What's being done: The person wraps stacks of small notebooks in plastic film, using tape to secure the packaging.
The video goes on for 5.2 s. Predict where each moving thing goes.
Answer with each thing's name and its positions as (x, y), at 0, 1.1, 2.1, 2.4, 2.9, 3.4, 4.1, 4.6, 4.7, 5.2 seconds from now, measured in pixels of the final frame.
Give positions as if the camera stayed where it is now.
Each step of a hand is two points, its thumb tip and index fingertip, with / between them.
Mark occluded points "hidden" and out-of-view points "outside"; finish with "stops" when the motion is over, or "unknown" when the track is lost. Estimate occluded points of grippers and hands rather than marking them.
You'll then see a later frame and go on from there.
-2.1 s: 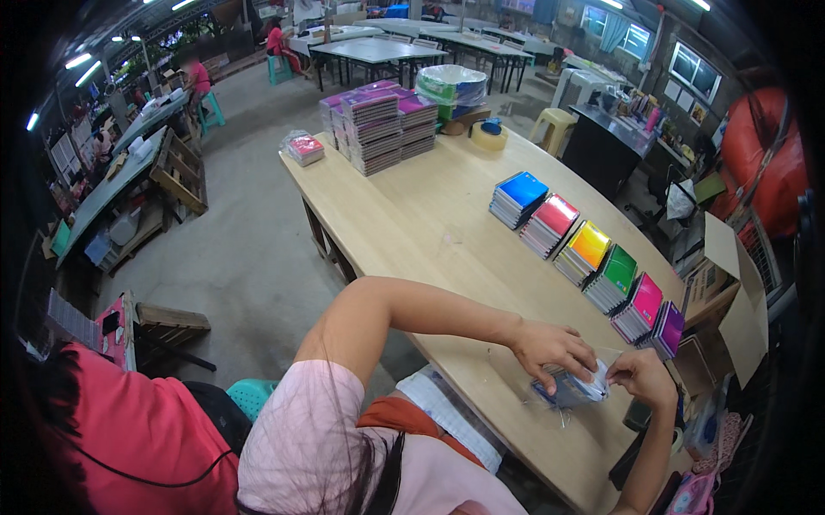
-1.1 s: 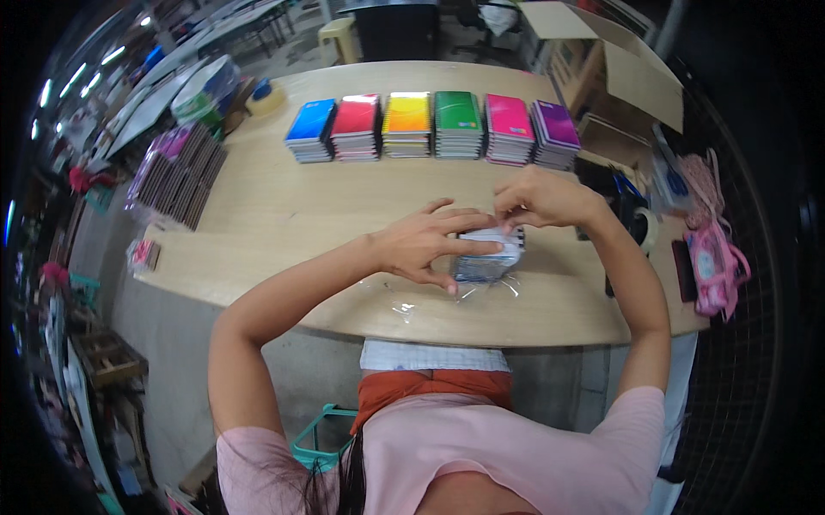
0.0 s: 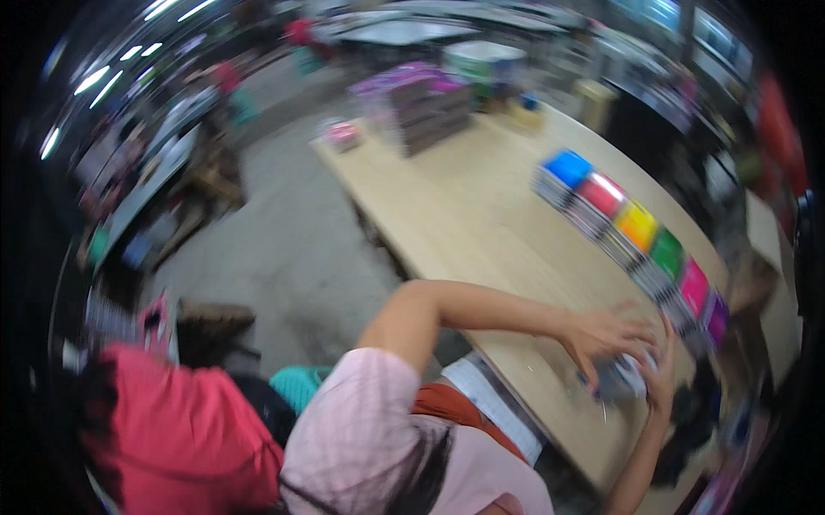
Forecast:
stack of small spiral notebooks in clear plastic film: (619, 379) (621, 377) (631, 372) (630, 372) (630, 371) (630, 371) (634, 369) (643, 374) stops
left hand: (588, 398)/(644, 371) (595, 392)/(632, 380) (585, 390)/(622, 368) unknown
right hand: (637, 362)/(664, 312) (651, 344)/(648, 322) (679, 475)/(672, 478) (680, 474)/(675, 476) (679, 418)/(695, 393) (641, 364)/(692, 318) (624, 385)/(644, 369) (688, 394)/(698, 389) (679, 396)/(692, 388) (650, 394)/(663, 386)

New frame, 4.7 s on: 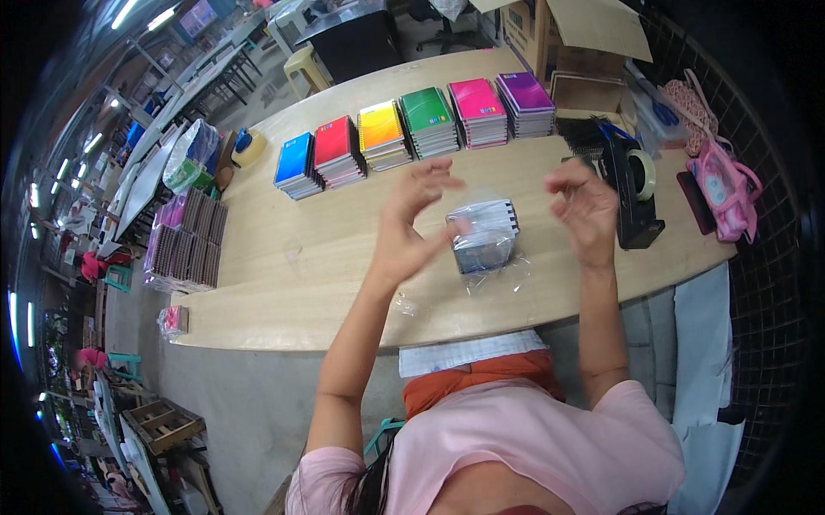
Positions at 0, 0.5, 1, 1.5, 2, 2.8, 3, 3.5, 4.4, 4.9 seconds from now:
left hand: (465, 222)/(457, 181) (504, 259)/(487, 204) (486, 240)/(470, 232) (476, 225)/(457, 202) (482, 229)/(479, 214) (479, 232)/(479, 220) (480, 237)/(473, 203) (485, 249)/(491, 235) (480, 242)/(484, 228) (495, 243)/(499, 229)
right hand: (545, 204)/(550, 183) (526, 226)/(530, 207) (501, 231)/(506, 222) (492, 221)/(499, 191) (492, 217)/(490, 195) (503, 249)/(497, 240) (503, 247)/(497, 237) (569, 219)/(573, 198) (634, 247)/(629, 251) (510, 231)/(519, 247)

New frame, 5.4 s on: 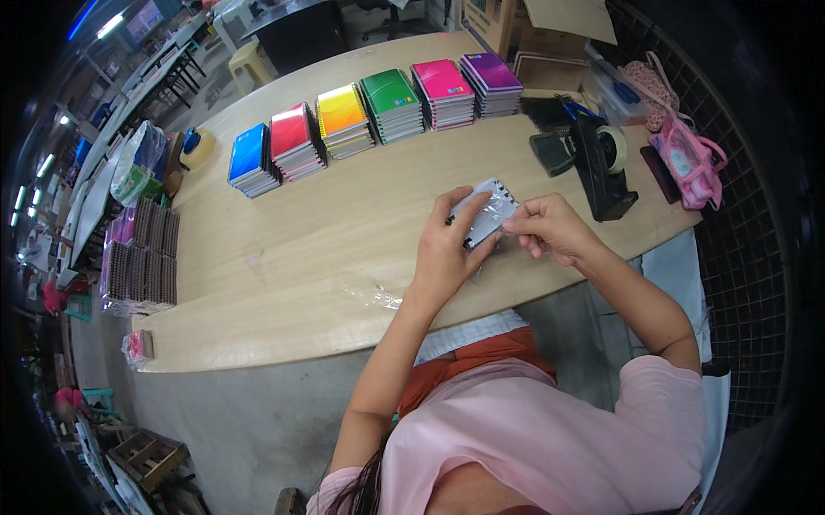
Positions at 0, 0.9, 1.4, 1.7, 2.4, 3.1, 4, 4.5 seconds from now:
stack of small spiral notebooks in clear plastic film: (483, 216) (480, 214) (490, 202) (470, 222) (438, 253) (452, 225) (459, 222) (465, 220)
left hand: (492, 234)/(485, 196) (488, 237)/(462, 184) (496, 215)/(467, 147) (462, 258)/(420, 199) (413, 223)/(383, 172) (471, 235)/(436, 186) (471, 257)/(446, 226) (470, 275)/(456, 220)
right hand: (504, 219)/(515, 231) (489, 226)/(493, 242) (465, 317)/(467, 301) (469, 258)/(473, 196) (545, 177)/(546, 142) (475, 234)/(462, 174) (480, 176)/(490, 160) (521, 217)/(492, 202)

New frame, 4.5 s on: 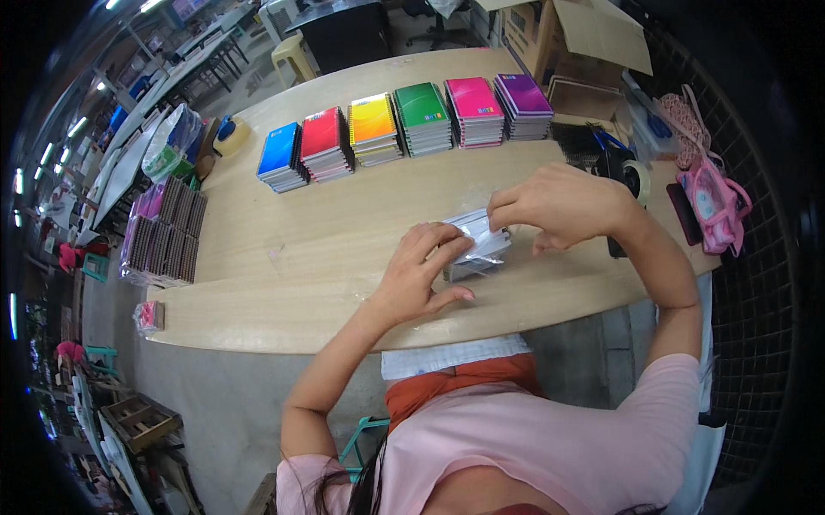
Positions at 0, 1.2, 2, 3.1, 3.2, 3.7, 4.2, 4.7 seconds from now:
left hand: (474, 298)/(468, 243) (454, 315)/(485, 254) (462, 331)/(499, 267) (437, 273)/(423, 211) (482, 295)/(472, 229) (458, 320)/(471, 259) stops
right hand: (530, 248)/(504, 230) (502, 228)/(490, 222) (476, 244)/(471, 231) (469, 246)/(468, 165) (468, 246)/(463, 165) (463, 230)/(461, 180) (564, 290)/(564, 276) (644, 222)/(643, 227)

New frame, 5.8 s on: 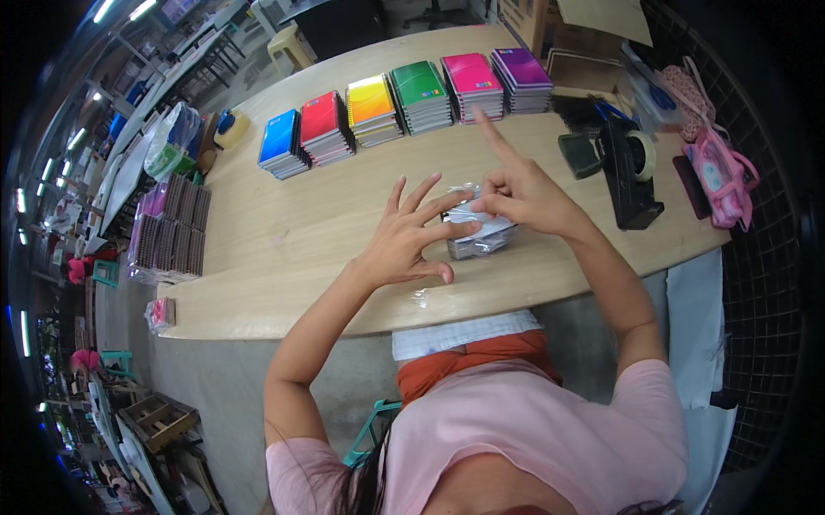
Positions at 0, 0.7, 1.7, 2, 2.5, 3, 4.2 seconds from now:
left hand: (458, 290)/(473, 229) (470, 280)/(475, 234) (457, 216)/(454, 199) (448, 196)/(428, 169) (453, 238)/(429, 207) (474, 222)/(460, 218) (470, 196)/(456, 189)
right hand: (481, 205)/(478, 112) (474, 206)/(477, 119) (566, 187)/(565, 169) (488, 218)/(494, 193) (518, 238)/(526, 207) (488, 208)/(492, 201) (479, 192)/(485, 170)

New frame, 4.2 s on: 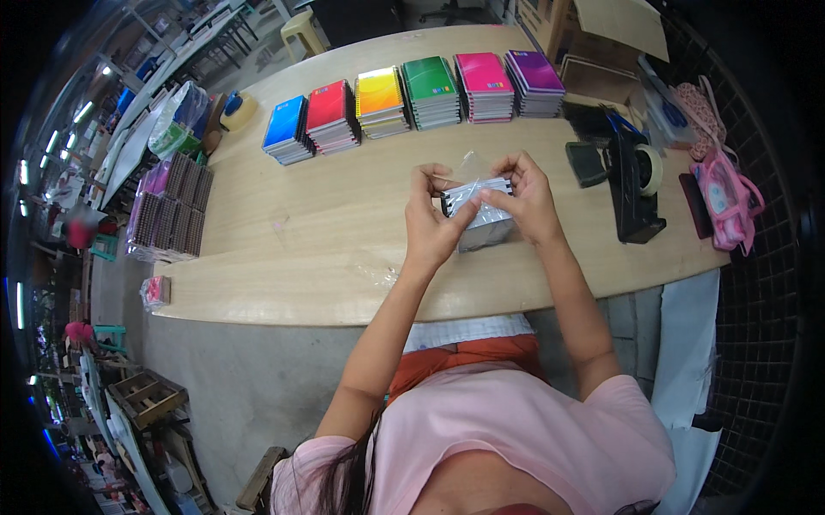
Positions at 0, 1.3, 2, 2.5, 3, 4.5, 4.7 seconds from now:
stack of small spiral notebooks in clear plastic film: (480, 214) (482, 218) (490, 218) (502, 216) stops
left hand: (474, 197)/(459, 188) (472, 208)/(477, 192) (489, 244)/(492, 228) (492, 239)/(499, 225) (490, 236)/(495, 225) (497, 239)/(501, 225) (489, 237)/(492, 224)
right hand: (483, 194)/(491, 172) (493, 229)/(488, 218) (505, 236)/(505, 234) (669, 202)/(668, 209) (661, 230)/(659, 234) (525, 235)/(564, 191) (660, 204)/(669, 201)

